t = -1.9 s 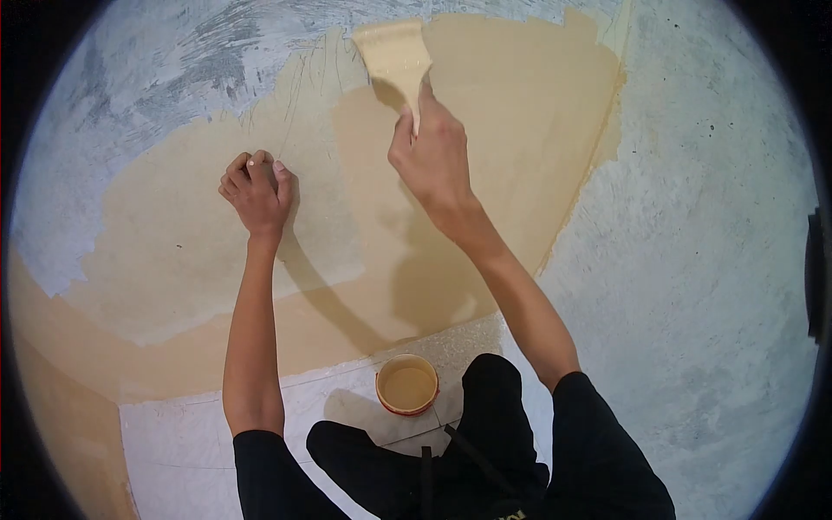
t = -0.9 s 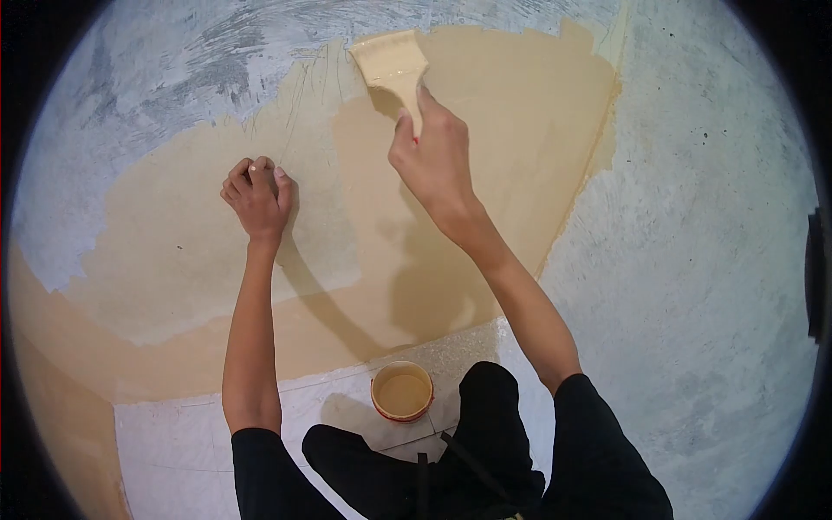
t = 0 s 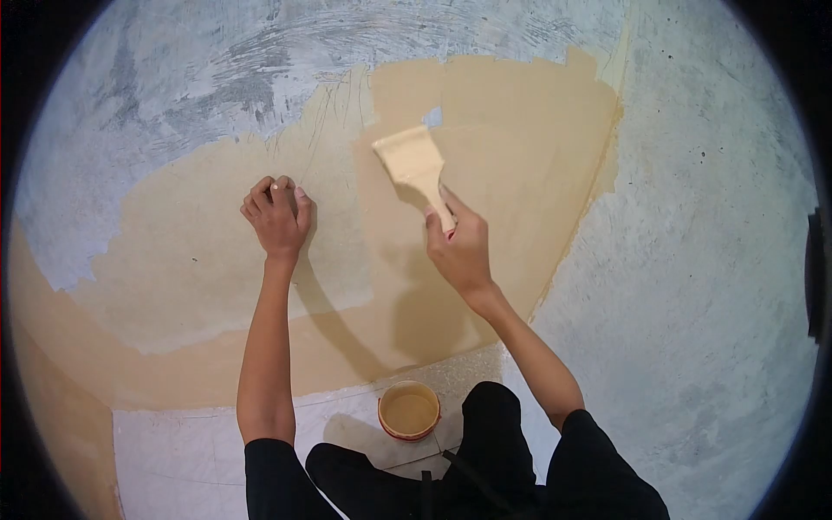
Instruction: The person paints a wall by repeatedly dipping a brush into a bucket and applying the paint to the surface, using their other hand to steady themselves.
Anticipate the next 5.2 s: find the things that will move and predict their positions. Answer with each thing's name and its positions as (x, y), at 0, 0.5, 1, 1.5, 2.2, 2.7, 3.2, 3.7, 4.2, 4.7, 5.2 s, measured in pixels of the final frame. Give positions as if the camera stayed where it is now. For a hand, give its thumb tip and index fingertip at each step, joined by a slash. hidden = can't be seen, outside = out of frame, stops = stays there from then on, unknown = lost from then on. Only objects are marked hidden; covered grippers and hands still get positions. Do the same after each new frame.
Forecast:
wide paint-covered brush: (416, 168) (445, 138) (442, 113) (461, 83) (447, 124) (398, 154) (381, 126) (367, 99) (354, 129) (361, 161) (357, 148)
right hand: (430, 204)/(435, 176) (459, 177)/(461, 154) (458, 158)/(458, 138) (471, 125)/(472, 110) (457, 159)/(453, 147) (412, 190)/(409, 168) (395, 171)/(399, 149) (379, 157)/(381, 115) (369, 179)/(368, 141) (376, 211)/(374, 175) (372, 204)/(369, 168)

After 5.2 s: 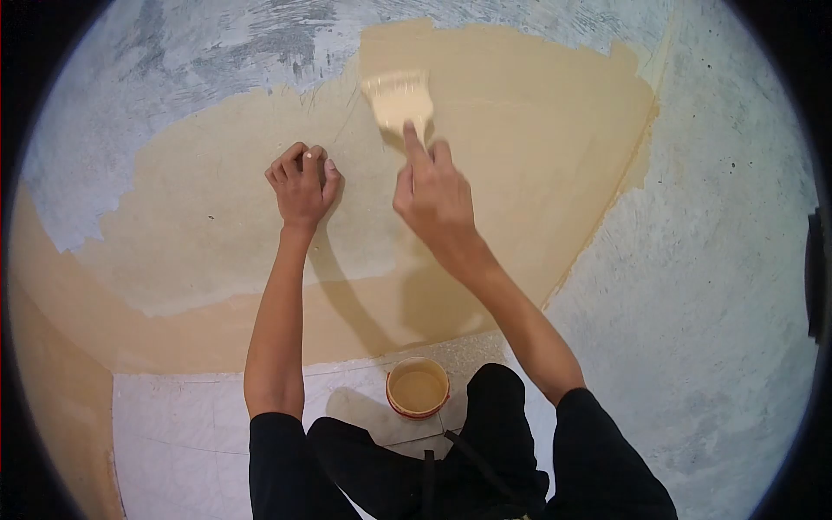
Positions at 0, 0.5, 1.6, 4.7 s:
wide paint-covered brush: (402, 109) (409, 81) (401, 54) hidden
right hand: (412, 167)/(412, 130) (419, 142)/(419, 103) (411, 119)/(413, 75) unknown

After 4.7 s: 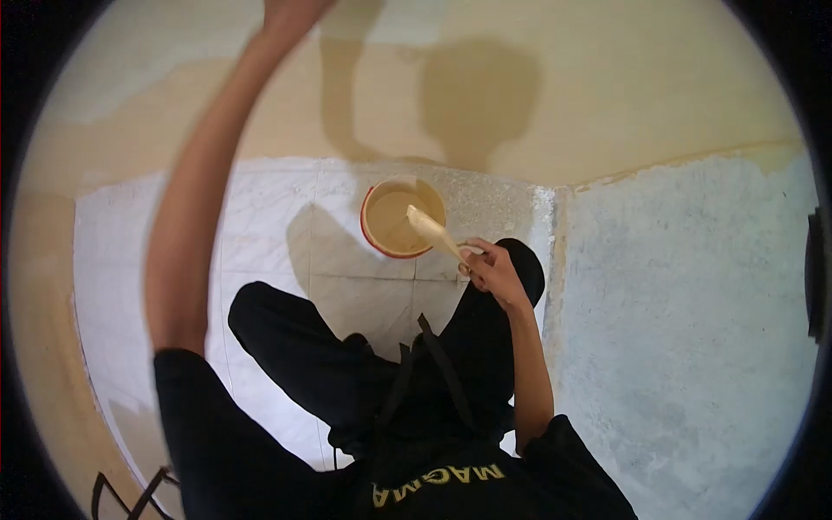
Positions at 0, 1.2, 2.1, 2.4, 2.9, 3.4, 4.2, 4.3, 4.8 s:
wide paint-covered brush: hidden (434, 230) (441, 231) (448, 220) (443, 220) (425, 227) (368, 50) (392, 47) (364, 40)

